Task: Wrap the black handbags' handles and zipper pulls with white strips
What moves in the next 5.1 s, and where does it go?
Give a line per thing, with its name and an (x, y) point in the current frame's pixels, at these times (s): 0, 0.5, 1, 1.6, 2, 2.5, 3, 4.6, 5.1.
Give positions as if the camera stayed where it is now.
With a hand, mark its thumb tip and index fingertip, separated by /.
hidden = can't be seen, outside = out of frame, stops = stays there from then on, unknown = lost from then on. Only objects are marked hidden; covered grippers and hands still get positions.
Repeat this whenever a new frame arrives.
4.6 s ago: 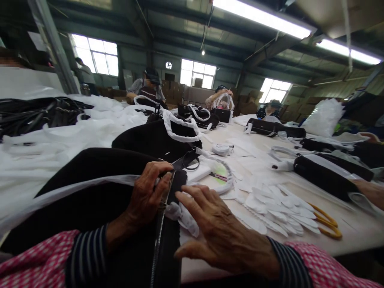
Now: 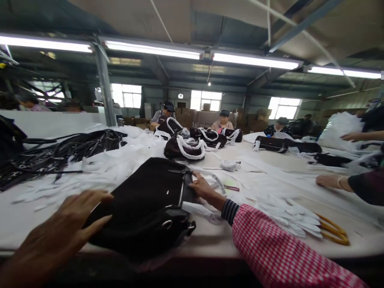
black handbag with white-wrapped handles: (147, 208) (144, 209) (142, 206) (142, 209) (140, 209) (141, 211) (136, 205) (152, 213) (156, 216)
left hand: (106, 213)/(111, 203) (178, 196)/(185, 193) (168, 177)/(166, 180) (172, 183)/(174, 175) (171, 182)/(174, 177) (168, 171)/(171, 172) (198, 195)/(194, 186) unknown
right hand: (187, 186)/(188, 175) (192, 184)/(190, 179) (191, 175)/(189, 171) (184, 185)/(188, 194) (197, 219)/(196, 220) (210, 234)/(198, 229) (213, 168)/(205, 167) (185, 236)/(183, 220) (195, 216)/(185, 211)

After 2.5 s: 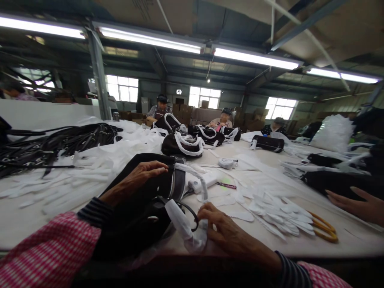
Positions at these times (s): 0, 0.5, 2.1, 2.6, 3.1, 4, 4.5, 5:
black handbag with white-wrapped handles: (138, 208) (133, 203) (146, 211) (150, 216) (143, 211) (142, 213) (141, 200) (142, 200)
left hand: (166, 168)/(169, 169) (198, 193)/(193, 183) unknown
right hand: (207, 232)/(196, 226) (214, 166)/(205, 164) (182, 232)/(180, 217) (193, 214)/(183, 208) (172, 180)/(171, 180) (182, 188)/(177, 189) (222, 183)/(222, 186) (225, 187)/(225, 188)

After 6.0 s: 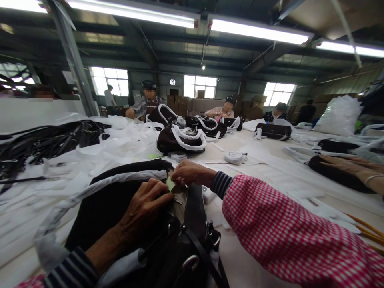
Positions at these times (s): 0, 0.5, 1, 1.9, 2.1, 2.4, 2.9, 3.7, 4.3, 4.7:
black handbag with white-wrapped handles: (132, 228) (133, 228) (139, 229) (132, 216) (138, 215) (140, 209) (137, 208) (152, 194) (153, 204) (149, 209)
left hand: (169, 199)/(176, 198) (170, 200)/(175, 201) (172, 200)/(174, 202) (163, 196)/(170, 185) (168, 194)/(175, 189) (174, 188)/(178, 185) (173, 188)/(175, 189) unknown
right hand: (172, 180)/(177, 183) (173, 191)/(173, 191) (179, 192)/(175, 195) (174, 190)/(171, 188) (177, 193)/(174, 189) (179, 194)/(176, 188) (176, 188)/(173, 186) (168, 207)/(175, 204) (176, 191)/(180, 193) (236, 199)/(228, 197)

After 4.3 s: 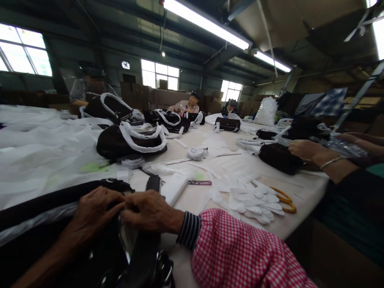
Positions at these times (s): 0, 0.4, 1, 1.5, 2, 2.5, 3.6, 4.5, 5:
black handbag with white-wrapped handles: (84, 244) (81, 250) (100, 227) (73, 241) (67, 254) (68, 280) (71, 265) (66, 260) (74, 255)
small white wrapping strip: hidden (189, 224) (201, 205) (129, 208) (165, 204) (129, 201) hidden hidden hidden
left hand: (127, 203)/(125, 205) (126, 200)/(125, 203) (124, 197)/(122, 203) (130, 200)/(126, 206) (129, 195)/(124, 203) (127, 194)/(124, 205) (133, 204)/(133, 207) stops
right hand: (122, 214)/(130, 214) (196, 202)/(188, 202) (209, 202)/(207, 206) (132, 210)/(127, 202) (160, 190)/(159, 191) (135, 201)/(133, 199) (129, 206)/(127, 207) (208, 170)/(210, 172) (225, 171)/(225, 172)

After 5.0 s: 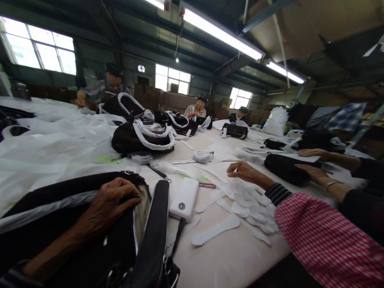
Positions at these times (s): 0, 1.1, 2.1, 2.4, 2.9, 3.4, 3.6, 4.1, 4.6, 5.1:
black handbag with white-wrapped handles: (87, 236) (110, 203) (99, 239) (102, 238) (102, 235) (107, 228) (108, 228) (110, 224) (106, 230) (101, 235)
coiled white-wrapped strap: (203, 157) (201, 156) (227, 227) (227, 227) (227, 227) (227, 227) (227, 227) (225, 227) (221, 220) (221, 219)
right hand: (230, 175)/(229, 176) (202, 161)/(200, 159) (259, 225)/(243, 213) (233, 201)/(232, 203) (210, 197)/(212, 198) (229, 201)/(233, 202) (231, 206)/(236, 208) (226, 206)/(232, 208) (215, 208)/(221, 207) (214, 199)/(217, 202)

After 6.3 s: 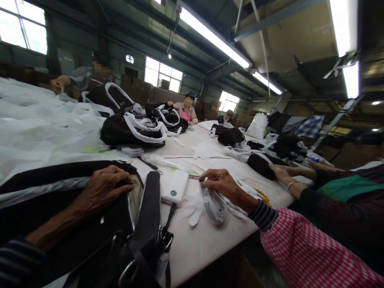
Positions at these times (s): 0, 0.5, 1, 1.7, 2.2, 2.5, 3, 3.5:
black handbag with white-wrapped handles: (84, 228) (76, 247) (86, 251) (88, 249) (89, 249) (86, 243) (103, 208) (78, 241)
coiled white-wrapped strap: (214, 204) (181, 195) (177, 195) (178, 197) (178, 198) (177, 197) (164, 198) (169, 206)
left hand: (133, 185)/(132, 186) (130, 178)/(129, 182) (127, 179)/(126, 183) (128, 179)/(128, 182) (128, 179)/(127, 182) (130, 178)/(130, 183) (132, 184)/(134, 183) (133, 175)/(126, 176)
right hand: (201, 185)/(199, 181) (156, 182)/(159, 184) (146, 188)/(149, 190) (146, 189)/(147, 191) (146, 189)/(148, 192) (145, 189)/(146, 192) (137, 189)/(139, 190) (129, 185)/(131, 185)

